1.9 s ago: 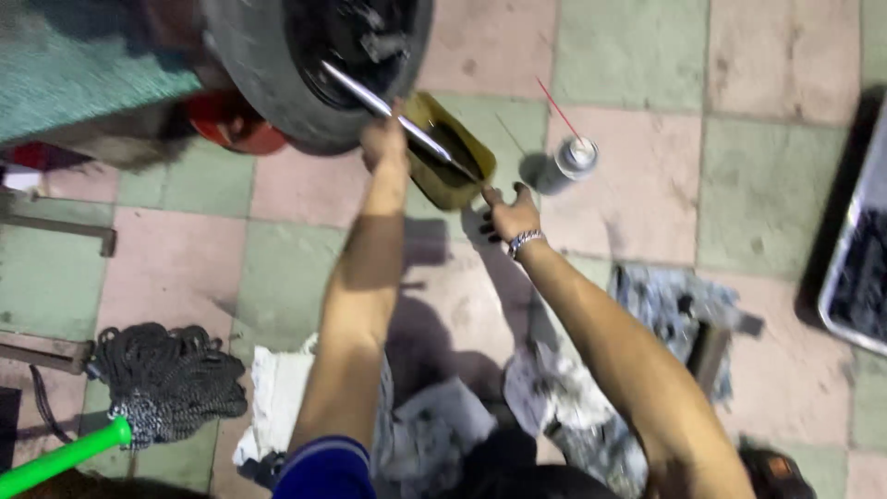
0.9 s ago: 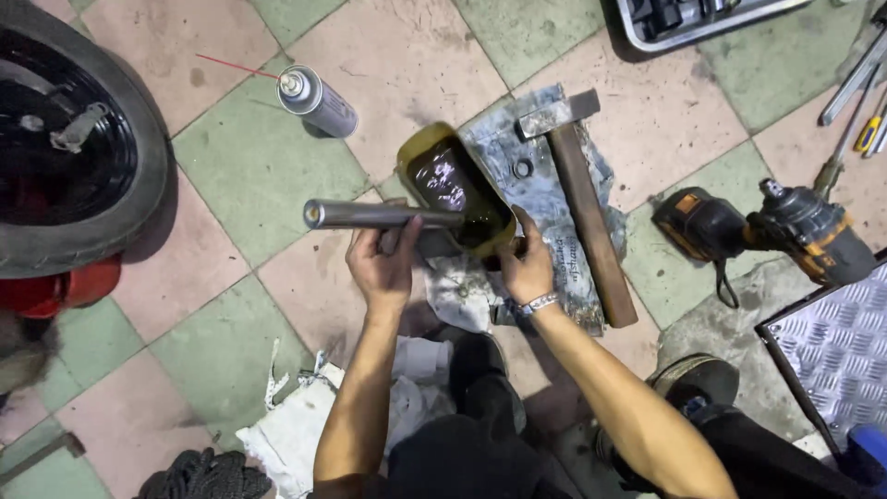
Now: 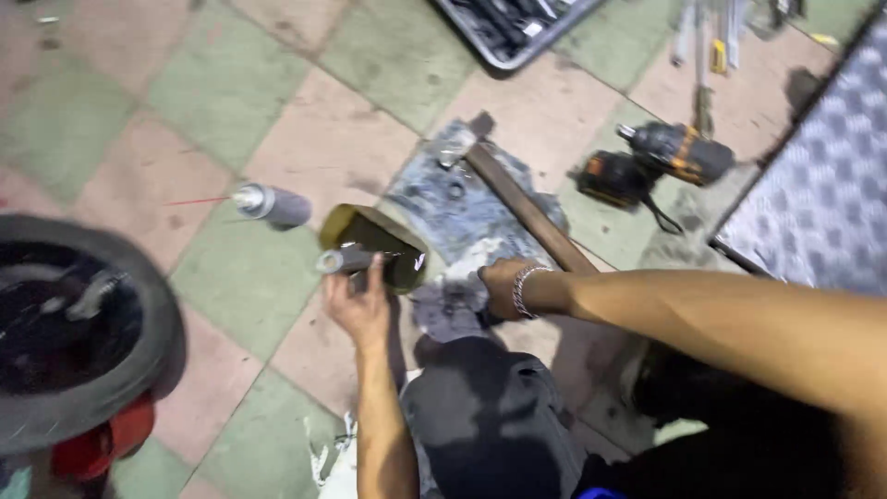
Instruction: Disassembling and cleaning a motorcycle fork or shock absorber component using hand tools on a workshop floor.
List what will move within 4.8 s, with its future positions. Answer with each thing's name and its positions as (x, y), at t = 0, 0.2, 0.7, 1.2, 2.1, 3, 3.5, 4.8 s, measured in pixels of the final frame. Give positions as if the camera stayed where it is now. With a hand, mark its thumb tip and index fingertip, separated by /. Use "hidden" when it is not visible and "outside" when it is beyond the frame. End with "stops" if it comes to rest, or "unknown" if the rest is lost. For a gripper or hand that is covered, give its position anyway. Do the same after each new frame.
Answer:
chrome fork tube: (353, 259) (345, 252) (353, 257) (361, 263) (351, 263) (331, 274) (333, 264) (365, 270)
black and orange impact wrench: (654, 164) (654, 164) (654, 164) (627, 174) (582, 67) stops
wooden-handled hammer: (513, 197) (513, 197) (513, 197) (513, 197) (488, 187) (523, 152) (553, 154) (553, 154)
stained denim cloth: (468, 208) (468, 208) (468, 208) (468, 208) (456, 220) (512, 195) (518, 183) (518, 183)
small stained white rag: (455, 294) (455, 294) (455, 294) (455, 294) (455, 294) (482, 266) (477, 261) (488, 234)
silver locking pliers: hidden hidden hidden outside hidden hidden hidden (789, 32)
small dark metal socket: hidden hidden (541, 274) hidden hidden (571, 160) (519, 207) hidden
left hand: (378, 257)/(355, 250) (370, 251)/(350, 243) (371, 254)/(353, 251) (379, 255)/(358, 258) (371, 255)/(351, 255) (353, 263)/(342, 268) (357, 257)/(340, 258) (378, 264)/(362, 262)
right hand: (497, 300)/(500, 288) (540, 316)/(546, 311) (532, 302)/(529, 279) (604, 214)/(622, 187) (506, 239)/(512, 188) (551, 193)/(539, 156) (504, 216)/(502, 206) (783, 47)/(807, 50)

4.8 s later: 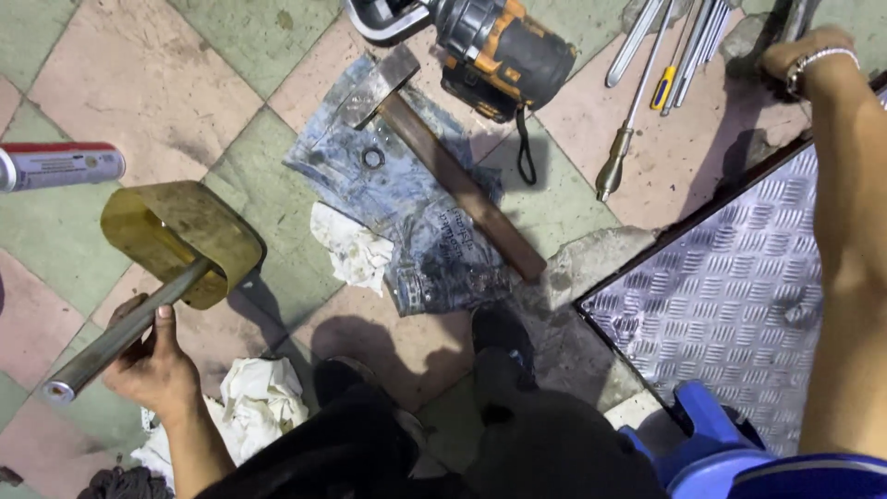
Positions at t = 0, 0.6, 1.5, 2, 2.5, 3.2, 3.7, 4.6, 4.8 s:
chrome fork tube: (132, 328) (126, 312) (174, 326) (177, 316) (131, 328) (152, 319) (154, 317) (155, 305) (150, 302)
silver locking pliers: (796, 30) (454, 246) (238, 359) (239, 367) (190, 420) (154, 426) (153, 420) (154, 412) (140, 411)
left hand: (165, 306)/(141, 301) (156, 292)/(126, 288) (191, 333)/(146, 322) (190, 329)/(153, 312) (161, 316)/(132, 313) (178, 316)/(134, 308) (172, 320)/(137, 307) (173, 320)/(138, 300) (167, 311)/(135, 300)
right hand: (776, 57)/(799, 70) (467, 300)/(456, 287) (322, 404)/(271, 346) (329, 403)/(279, 366) (279, 443)/(233, 422) (254, 452)/(195, 421) (248, 440)/(191, 409) (246, 431)/(193, 403) (237, 425)/(177, 400)

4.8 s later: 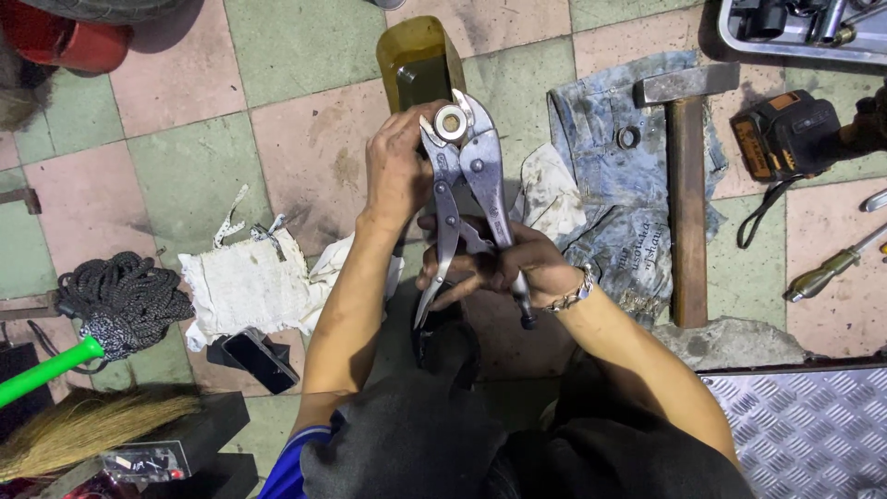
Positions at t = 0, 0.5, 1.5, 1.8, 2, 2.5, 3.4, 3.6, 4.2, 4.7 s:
chrome fork tube: (448, 121) (443, 124) (461, 140) (504, 150) (507, 151) (429, 131) (461, 99) (466, 97) (505, 93) (504, 82)
silver locking pliers: (467, 205) (469, 206) (467, 226) (489, 247) (495, 239) (401, 209) (415, 187) (421, 177) (459, 170) (471, 157)
small dark metal socket: hidden hidden hidden hidden hidden (506, 264) (488, 265) (499, 259) outside hidden
left hand: (445, 140)/(445, 109) (445, 143)/(442, 109) (456, 136)/(472, 111) (440, 262)/(455, 227) (483, 310)/(466, 245) (430, 306)/(427, 292) (450, 288)/(450, 279) (463, 276)/(449, 275) (489, 248)/(481, 242) (500, 234)/(490, 234)
right hand: (508, 283)/(425, 224) (481, 249)/(438, 239) (448, 271)/(443, 246) (453, 283)/(452, 261) (453, 278)/(456, 238) (482, 276)/(470, 238) (462, 265)/(461, 251) (474, 260)/(473, 245) outside (879, 261)/outside

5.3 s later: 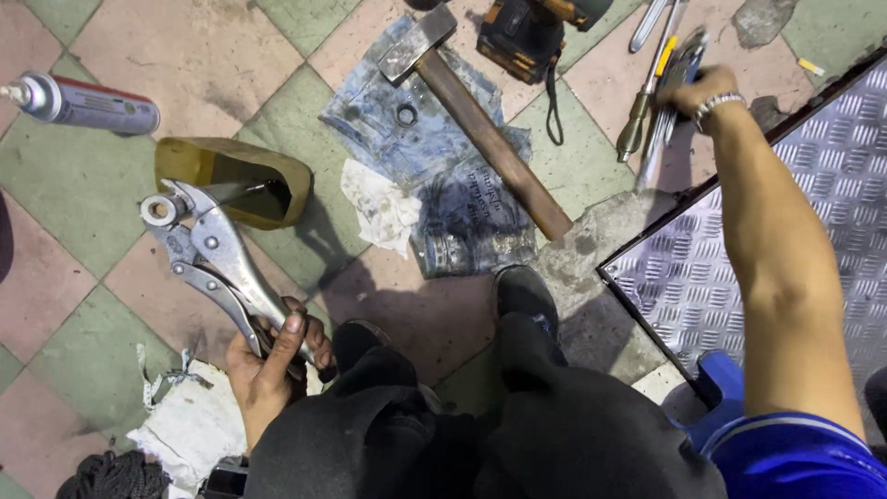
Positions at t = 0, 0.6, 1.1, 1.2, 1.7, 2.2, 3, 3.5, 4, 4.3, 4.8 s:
chrome fork tube: (215, 197) (210, 197) (185, 215) (182, 216) (190, 212) (172, 215) (172, 222) (194, 230) (215, 232) (212, 234) (201, 239)
silver locking pliers: (229, 266) (220, 268) (222, 272) (220, 274) (229, 269) (205, 277) (212, 277) (243, 283) (256, 285) (256, 287) (246, 292)
hex key set in blue holder: (674, 104) (479, 206) (431, 225) (412, 214) (441, 214) (457, 214) (450, 240) (380, 244) (409, 240) (403, 258) (478, 266)
left hand: (296, 316)/(298, 312) (300, 322)/(301, 320) (297, 328)/(305, 323) (298, 328)/(303, 322) (304, 327)/(310, 323) (279, 331)/(287, 328) (285, 335)/(294, 329) (314, 344)/(316, 341) (317, 346)/(321, 337) (318, 348)/(324, 339) (308, 348)/(318, 340)
right hand: (653, 94)/(677, 89) (489, 214)/(481, 174) (484, 222)/(460, 199) (485, 204)/(466, 184) (512, 198)/(505, 161) (524, 185)/(520, 167) (509, 190)/(481, 166) (479, 212)/(467, 196) (507, 207)/(486, 184) (509, 250)/(493, 227) (580, 232)/(545, 217)

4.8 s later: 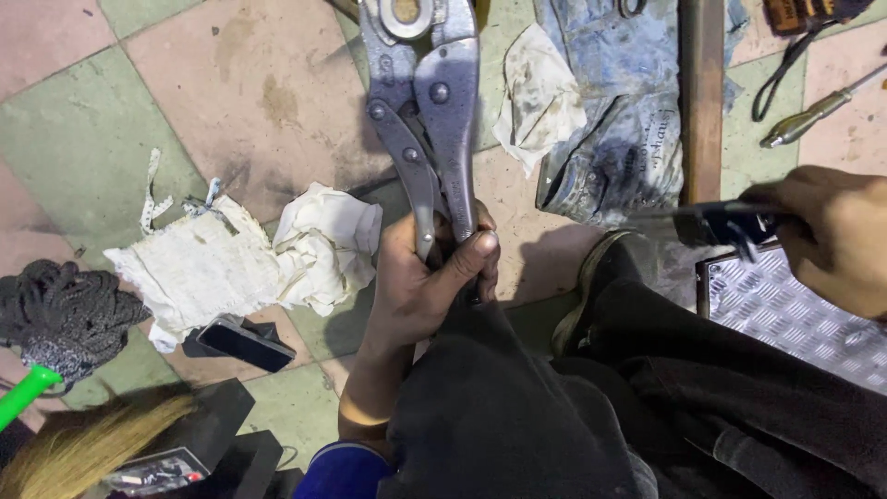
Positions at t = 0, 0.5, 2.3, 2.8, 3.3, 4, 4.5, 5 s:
chrome fork tube: (405, 14) (410, 10) (426, 2) (441, 2) outside outside outside outside
silver locking pliers: (425, 128) (427, 125) (443, 117) (448, 125) (384, 68) (355, 56) (268, 6) outside
hex key set in blue holder: (721, 225) (726, 187) hidden (579, 166) stops
large silver hex key: hidden hidden hidden hidden hidden (658, 171) (615, 85) (595, 92)
left hand: (490, 239)/(489, 231) (493, 240)/(489, 231) (496, 242)/(496, 235) (499, 245)/(497, 244) (439, 169)/(437, 168) (451, 172)/(424, 158) (400, 155)/(373, 129) (415, 129)/(385, 93)
right hand: (790, 228)/(749, 193) (772, 174)/(776, 164) unknown

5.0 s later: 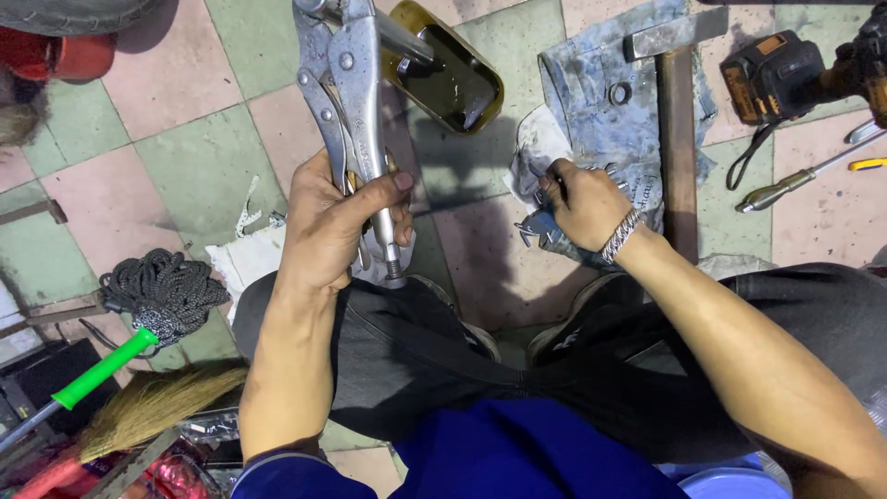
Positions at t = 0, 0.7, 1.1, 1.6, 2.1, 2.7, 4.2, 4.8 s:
chrome fork tube: (384, 33) (394, 32) (394, 30) (398, 39) (410, 50) (413, 54) (453, 81) (458, 82)
silver locking pliers: (346, 108) (355, 104) (354, 102) (360, 107) (375, 112) (378, 114) (455, 159) (462, 169)
large silver hex key: (549, 176) (549, 182) (551, 182) (545, 181) (547, 178) (541, 185) (485, 192) (555, 142)
left hand: (404, 182)/(392, 164) (407, 175)/(398, 163) (408, 174)/(396, 162) (409, 176)/(402, 158) (424, 181)/(408, 167) (426, 183)/(407, 168) (499, 222)/(489, 210) (489, 225)/(483, 208)
right hand: (542, 182)/(558, 183) (540, 190)/(553, 189) (541, 193)/(554, 189) (544, 196)/(556, 191) (550, 196)/(564, 189) (550, 203)/(563, 201) (468, 143)/(465, 182) (526, 137)/(528, 168)

